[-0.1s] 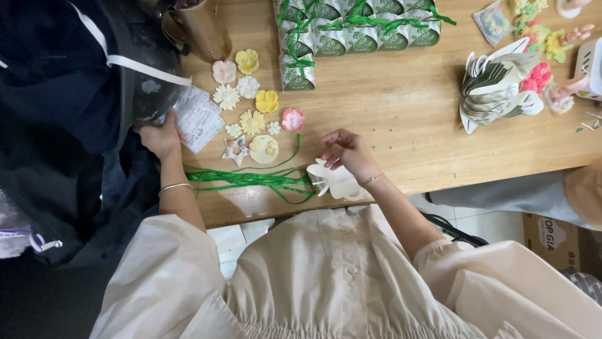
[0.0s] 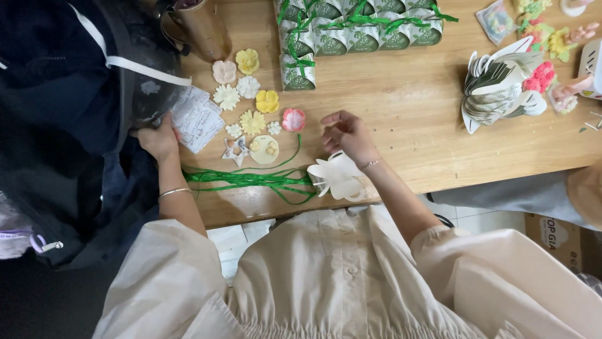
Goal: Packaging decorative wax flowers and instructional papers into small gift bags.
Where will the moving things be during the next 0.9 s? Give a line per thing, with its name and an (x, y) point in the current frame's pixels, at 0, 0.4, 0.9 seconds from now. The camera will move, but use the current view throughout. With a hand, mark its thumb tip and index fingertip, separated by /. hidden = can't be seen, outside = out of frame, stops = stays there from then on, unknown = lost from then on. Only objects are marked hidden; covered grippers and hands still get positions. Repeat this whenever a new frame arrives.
left hand: (169, 111)/(145, 123) (218, 149)/(200, 144) (249, 150)/(246, 148)
right hand: (330, 130)/(325, 122) (313, 67)/(313, 51) (307, 72)/(306, 51)

